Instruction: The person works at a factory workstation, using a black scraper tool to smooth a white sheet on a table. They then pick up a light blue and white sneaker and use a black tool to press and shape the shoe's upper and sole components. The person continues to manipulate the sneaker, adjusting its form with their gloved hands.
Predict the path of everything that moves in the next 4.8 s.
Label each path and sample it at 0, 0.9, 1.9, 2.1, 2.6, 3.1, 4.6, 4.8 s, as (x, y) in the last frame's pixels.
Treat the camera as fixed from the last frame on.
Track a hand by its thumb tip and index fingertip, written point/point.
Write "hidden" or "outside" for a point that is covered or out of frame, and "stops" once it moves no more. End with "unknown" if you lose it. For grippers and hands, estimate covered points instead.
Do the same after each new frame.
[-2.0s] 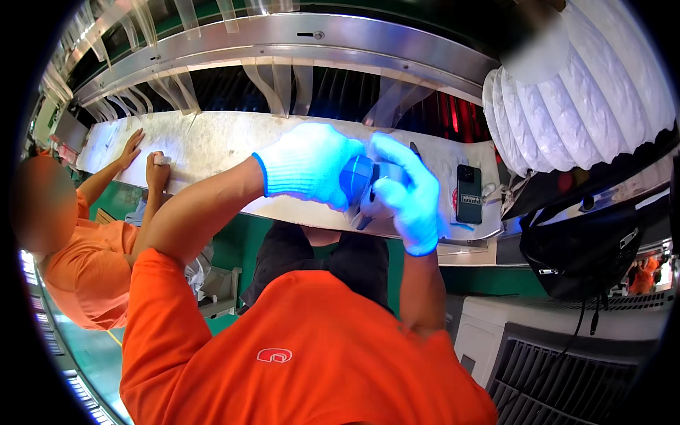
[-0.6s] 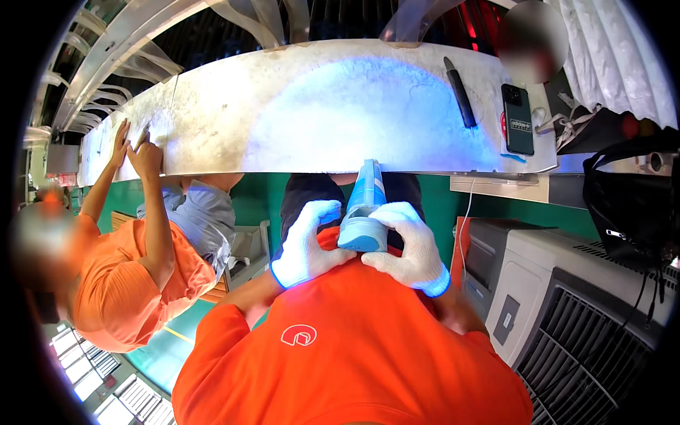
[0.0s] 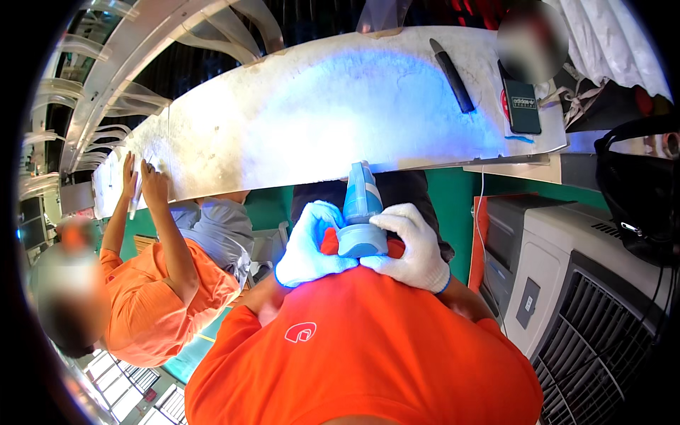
light blue and white sneaker: (361, 215) (356, 211) (357, 208) (360, 207) (358, 213) (304, 184) (305, 134) (303, 135)
black scraper tool: (453, 78) (453, 78) (453, 78) (453, 78) (453, 78) (453, 78) (453, 78) (457, 108)
left hand: (354, 265)/(337, 224) (353, 252)/(336, 224) (354, 254)/(352, 214) (354, 251)/(358, 221) (362, 237)/(353, 174) (307, 221)/(312, 160) (284, 191)/(268, 98) (283, 191)/(271, 96)
right hand: (367, 260)/(374, 221) (358, 252)/(367, 217) (362, 246)/(379, 209) (368, 245)/(391, 209) (358, 241)/(374, 162) (328, 225)/(326, 141) (452, 107)/(439, 83) (455, 106)/(444, 102)

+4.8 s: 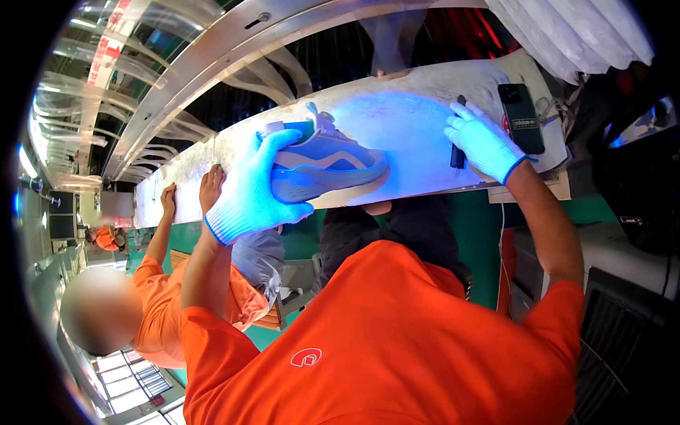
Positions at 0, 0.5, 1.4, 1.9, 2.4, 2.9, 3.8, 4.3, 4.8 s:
light blue and white sneaker: (324, 161) (318, 160) (318, 154) (311, 153) (312, 155) (319, 165) (326, 172) (318, 168) (304, 159)
black scraper tool: (458, 136) (380, 121) (357, 144) (344, 147) (344, 145) (351, 152) (349, 163) (356, 152) (333, 147)
left hand: (307, 206)/(299, 131) (307, 209)/(299, 133) (313, 208)/(314, 125) (303, 211)/(309, 123) (310, 209)/(313, 116) (321, 213)/(335, 114) (336, 196)/(340, 145) (316, 214)/(314, 151) (304, 199)/(294, 136)
right hand: (463, 137)/(453, 133) (374, 91)/(367, 84) (399, 77)/(379, 88) (389, 76)/(372, 93) (380, 67)/(362, 88) (400, 72)/(382, 87) (419, 80)/(394, 94) (376, 68)/(363, 102) (384, 77)/(361, 94)

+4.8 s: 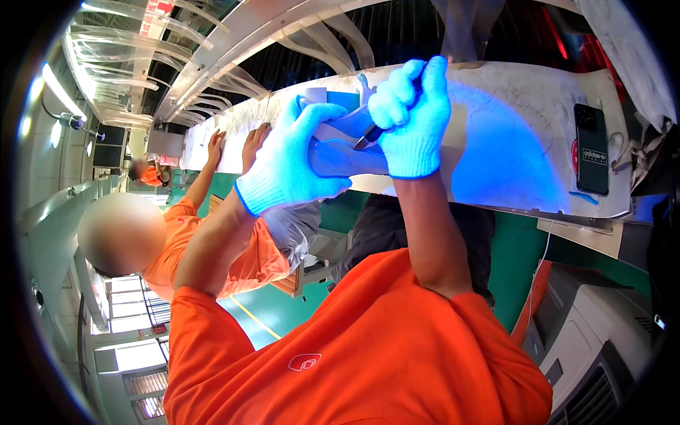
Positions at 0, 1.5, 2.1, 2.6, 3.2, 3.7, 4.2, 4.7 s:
light blue and white sneaker: (345, 138) (343, 140) (355, 127) (354, 118) (350, 126) (361, 146) (356, 160) (358, 160)
black scraper tool: (375, 132) (363, 117) (380, 123) (394, 105) (369, 116) (418, 65) (380, 153) (383, 167)
left hand: (337, 181)/(337, 111) (339, 176)/(329, 122) (351, 159)/(342, 98) (356, 154)/(349, 97) (353, 162)/(343, 112) (355, 172)/(331, 131) (367, 185)/(328, 152) (364, 183)/(325, 132)
right hand: (448, 64)/(416, 77) (353, 38)/(358, 65) (445, 64)/(403, 83) (463, 69)/(422, 71) (392, 44)/(385, 66) (382, 88)/(405, 78) (373, 177)/(393, 147) (372, 189)/(397, 156)

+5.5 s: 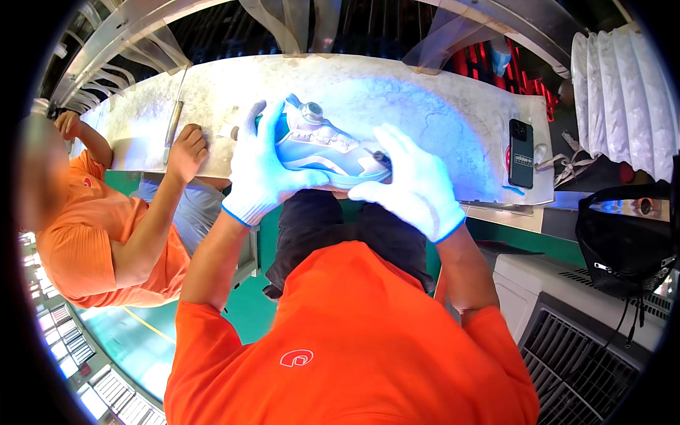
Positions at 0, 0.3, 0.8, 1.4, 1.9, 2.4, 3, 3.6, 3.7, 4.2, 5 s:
light blue and white sneaker: (324, 152) (326, 157) (325, 156) (326, 157) (325, 157) (327, 158) (342, 143) (367, 160) (357, 157) (378, 161) (381, 159)
black scraper tool: (382, 160) (372, 167) (351, 158) (392, 167) (395, 168) (399, 170) (414, 171) (439, 112) (422, 114) (428, 117) (418, 120)
left hand: (322, 180)/(277, 103) (315, 186)/(301, 109) (337, 180)/(354, 133) (357, 181)/(359, 137) (362, 177)/(368, 137) (358, 183)/(367, 142) (350, 167)/(366, 129) (327, 194)/(314, 149) (314, 181)/(307, 148) (339, 186)/(352, 131) (356, 185)/(356, 112)
right hand: (358, 193)/(384, 129) (352, 191)/(371, 149) (339, 170)/(364, 156) (353, 191)/(388, 134) (358, 187)/(376, 138) (360, 185)/(371, 149) (405, 137)/(381, 134) (412, 118)/(405, 114) (398, 127)/(397, 125) (401, 129)/(405, 128) (440, 51)/(414, 70)

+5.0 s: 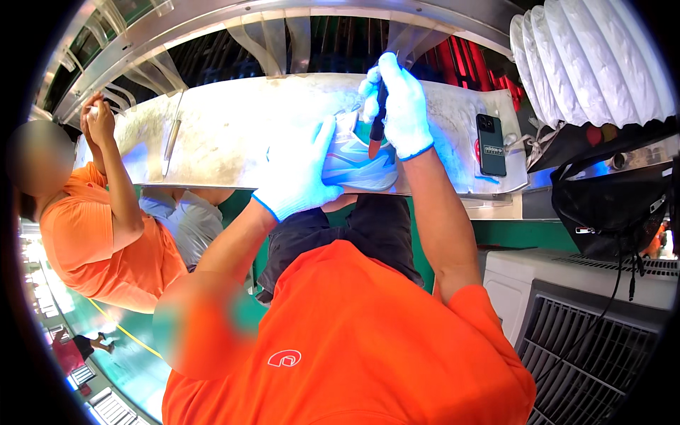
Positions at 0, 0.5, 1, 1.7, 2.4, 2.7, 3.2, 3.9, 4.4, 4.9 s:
black scraper tool: (378, 119) (369, 119) (366, 122) (369, 119) (376, 121) (376, 118) (389, 113) (365, 114) (361, 127) (373, 120)
left hand: (332, 185)/(327, 119) (340, 190)/(331, 124) (342, 189)/(331, 124) (347, 185)/(334, 127) (345, 185)/(334, 126) (344, 183)/(334, 123) (339, 188)/(353, 123) (341, 189)/(350, 129) (341, 183)/(343, 134) (341, 187)/(347, 121)
right hand: (389, 56)/(371, 77) (356, 65)/(347, 88) (352, 70)/(343, 93) (360, 74)/(351, 92) (369, 72)/(358, 89) (374, 68)/(361, 85) (400, 55)/(382, 73) (357, 63)/(343, 88) (345, 84)/(341, 105) (389, 63)/(372, 79)

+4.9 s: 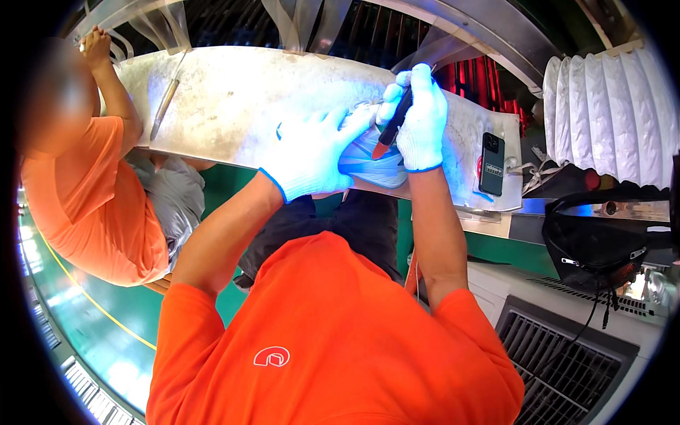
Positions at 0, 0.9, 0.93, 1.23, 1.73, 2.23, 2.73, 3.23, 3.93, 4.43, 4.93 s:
light blue and white sneaker: (361, 151) (355, 158) (355, 157) (357, 158) (362, 155) (364, 152) (361, 152) (356, 152) (348, 166) (347, 172) (348, 158)
black scraper tool: (395, 120) (395, 123) (396, 122) (394, 119) (456, 105) (430, 145) (432, 149) (432, 141) (441, 169) (411, 193) (424, 141)
left hand: (346, 181)/(365, 114) (361, 180)/(367, 110) (361, 181)/(367, 110) (364, 172)/(366, 115) (350, 172)/(380, 118) (347, 185)/(378, 126) (361, 190)/(385, 124) (364, 188)/(385, 122) (359, 199)/(387, 148) (361, 199)/(380, 160) (363, 189)/(386, 137)
right hand: (426, 68)/(404, 79) (443, 91)/(410, 99) (443, 90)/(411, 98) (439, 89)/(406, 93) (480, 54)/(455, 66) (472, 126)/(453, 126) (481, 139)/(455, 132) (476, 120)/(450, 119) (490, 161)/(462, 149) (498, 179)/(466, 186) (455, 104)/(430, 113)

